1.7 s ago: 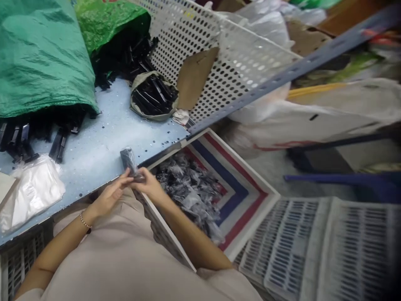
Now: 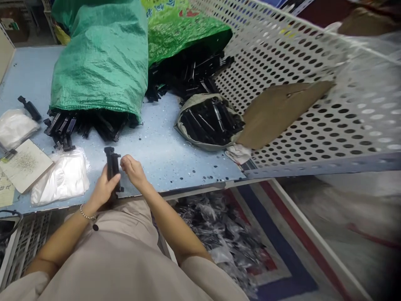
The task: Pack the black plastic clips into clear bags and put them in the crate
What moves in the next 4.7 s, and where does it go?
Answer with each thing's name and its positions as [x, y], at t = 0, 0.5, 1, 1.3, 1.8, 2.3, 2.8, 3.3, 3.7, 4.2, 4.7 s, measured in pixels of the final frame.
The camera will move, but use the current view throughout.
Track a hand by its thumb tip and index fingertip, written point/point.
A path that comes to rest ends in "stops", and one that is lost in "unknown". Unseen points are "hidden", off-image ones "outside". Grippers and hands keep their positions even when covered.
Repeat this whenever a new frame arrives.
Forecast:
bunch of black plastic clips: [113, 167] [119, 177] [150, 172] stops
bunch of black plastic clips: hidden hidden hidden [109, 159] [103, 166] [98, 175] [111, 175] [125, 175] [140, 174] stops
bunch of black plastic clips: hidden hidden hidden hidden hidden hidden [82, 160] [84, 167] [103, 177] [99, 181] [99, 181]
bunch of black plastic clips: hidden hidden hidden hidden hidden hidden hidden hidden [107, 123] [90, 159] [91, 169]
left hand: [117, 174]/[115, 165] [119, 179]/[113, 185] [112, 176]/[113, 176] [98, 159]/[107, 155] [105, 161]/[107, 164] [100, 166]/[96, 159] [91, 156]/[87, 149] [93, 161]/[91, 154] [102, 172]/[100, 168] [94, 154]/[94, 148] [97, 163]/[90, 150]
right hand: [122, 162]/[120, 169] [115, 137]/[119, 133] unknown

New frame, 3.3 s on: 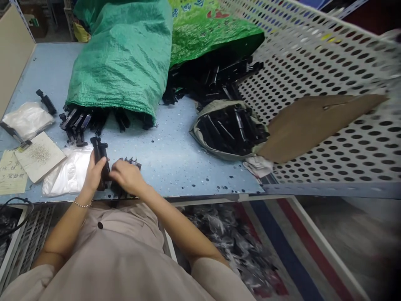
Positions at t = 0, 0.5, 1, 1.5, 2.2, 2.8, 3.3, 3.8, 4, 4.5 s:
bunch of black plastic clips: [138, 174] [153, 176] stops
bunch of black plastic clips: [101, 161] [115, 174] [132, 174] stops
bunch of black plastic clips: hidden [122, 120] [106, 154] [106, 164] [97, 158] [118, 176] [110, 176] stops
bunch of black plastic clips: hidden hidden hidden hidden hidden hidden [123, 159] [117, 170] [103, 165] [109, 161]
left hand: [106, 157]/[104, 149] [113, 169]/[110, 165] [108, 149]/[107, 144] [110, 159]/[103, 145] [102, 155]/[96, 141] [114, 171]/[114, 160] [118, 150]/[124, 146] [122, 163]/[121, 155] [107, 154]/[108, 154] unknown
right hand: [109, 169]/[113, 173] [124, 124]/[127, 121] [123, 157]/[120, 160] [113, 162]/[116, 170] [121, 154]/[120, 160] [142, 122]/[143, 117] [134, 174]/[130, 170] [124, 157]/[123, 158] [111, 186]/[115, 182] [114, 180]/[113, 170]

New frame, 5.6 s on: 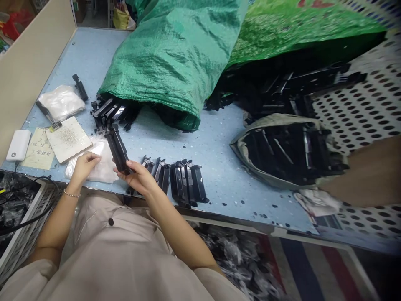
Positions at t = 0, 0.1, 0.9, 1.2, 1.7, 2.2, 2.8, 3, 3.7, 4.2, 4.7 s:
bunch of black plastic clips: [143, 166] [143, 166] [143, 166] [143, 166] [143, 166] [143, 166] [147, 175] [148, 176] [139, 167] [304, 255] hidden
bunch of black plastic clips: [118, 150] [111, 148] [109, 172] [113, 172] [288, 210] hidden hidden hidden hidden hidden hidden
clear plastic bag: [100, 163] [97, 164] [102, 158] [103, 158] [309, 198] hidden hidden hidden hidden hidden hidden
clear plastic bag: hidden hidden hidden hidden hidden [99, 158] [98, 157] [99, 158] [124, 160] [328, 252] hidden
left hand: [101, 158]/[98, 159] [104, 160]/[99, 161] [91, 162]/[94, 146] [98, 166]/[100, 148] [122, 174]/[125, 165] [109, 165]/[103, 166] [100, 163]/[105, 163] [100, 162]/[106, 160] [116, 184]/[129, 173] [162, 206]/[183, 198] [110, 167]/[107, 163]
right hand: [125, 161]/[121, 162] [118, 160]/[115, 161] [120, 175]/[116, 180] [123, 177]/[120, 171] [295, 223]/[269, 207] [275, 248]/[259, 232] [136, 179]/[151, 165] [143, 181]/[148, 166] [128, 175]/[128, 161] [267, 247]/[275, 260] [204, 235]/[214, 248]

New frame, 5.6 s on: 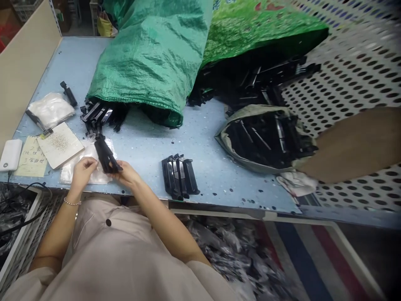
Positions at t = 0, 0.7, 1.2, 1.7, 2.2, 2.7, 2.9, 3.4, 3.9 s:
bunch of black plastic clips: [174, 177] [174, 177] [174, 177] [174, 177] [165, 169] [118, 171] [118, 167] [121, 168] [123, 168]
bunch of black plastic clips: [107, 156] [122, 164] hidden hidden hidden hidden hidden hidden hidden
clear plastic bag: [89, 163] [119, 159] hidden hidden hidden hidden hidden hidden hidden
clear plastic bag: hidden hidden [90, 160] [91, 160] [93, 160] [88, 161] [89, 160] [89, 161] [108, 159]
left hand: [96, 163]/[96, 164] [112, 186]/[124, 173] [113, 167]/[109, 164] [102, 161]/[104, 160] [103, 163]/[105, 158] [98, 166]/[99, 155] [99, 164]/[99, 153] [101, 163]/[105, 156] [116, 179]/[126, 163]
right hand: [108, 165]/[108, 164] [122, 177]/[123, 162] unknown

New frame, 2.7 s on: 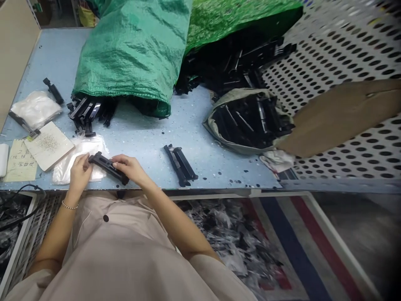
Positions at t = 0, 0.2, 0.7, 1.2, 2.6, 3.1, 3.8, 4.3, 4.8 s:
bunch of black plastic clips: [180, 165] [180, 165] [180, 165] [180, 165] [180, 165] [180, 165] [155, 158] [102, 174] [114, 160]
bunch of black plastic clips: [110, 168] [110, 164] [112, 165] [114, 164] [304, 208] hidden hidden hidden hidden
clear plastic bag: [80, 161] [81, 160] [81, 161] [99, 156] [316, 207] hidden hidden hidden hidden
clear plastic bag: hidden hidden hidden hidden [83, 160] [85, 159] [82, 160] [82, 160] [109, 156]
left hand: [91, 164]/[90, 154] [91, 162]/[90, 152] [93, 161]/[97, 154] [109, 175]/[117, 159] [98, 164]/[96, 160] [91, 162]/[92, 163] [90, 163]/[90, 162] [84, 165]/[88, 158] [95, 177]/[101, 166]
right hand: [112, 164]/[109, 162] [115, 162]/[112, 162] [117, 160]/[116, 158] [118, 159]/[117, 156] [271, 205]/[299, 213] [245, 199]/[249, 191] [153, 163]/[159, 154] [111, 177]/[107, 174] [115, 168]/[114, 163]

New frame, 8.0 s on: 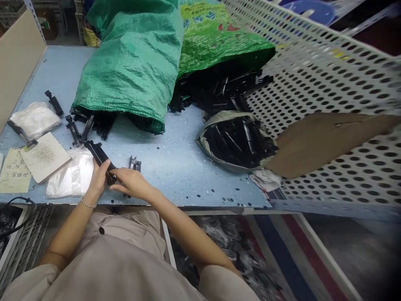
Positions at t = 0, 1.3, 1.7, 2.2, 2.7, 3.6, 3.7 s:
bunch of black plastic clips: [101, 161] [124, 191] [124, 191] [124, 191] [124, 191] [124, 191] hidden
bunch of black plastic clips: hidden [94, 157] [114, 178] [106, 173] [112, 181] hidden hidden
bunch of black plastic clips: hidden hidden hidden hidden [109, 128] [110, 179] [106, 178]
left hand: [108, 158]/[101, 149] [82, 153]/[93, 151] [119, 168]/[117, 163] [109, 165]/[103, 157] [104, 163]/[101, 155] [108, 164]/[109, 157] [105, 162]/[107, 156]
right hand: [111, 185]/[111, 175] [104, 160]/[101, 172] [118, 155]/[119, 161] [108, 162]/[110, 165] [116, 140]/[113, 135] [117, 163]/[118, 164] [114, 178]/[117, 176]

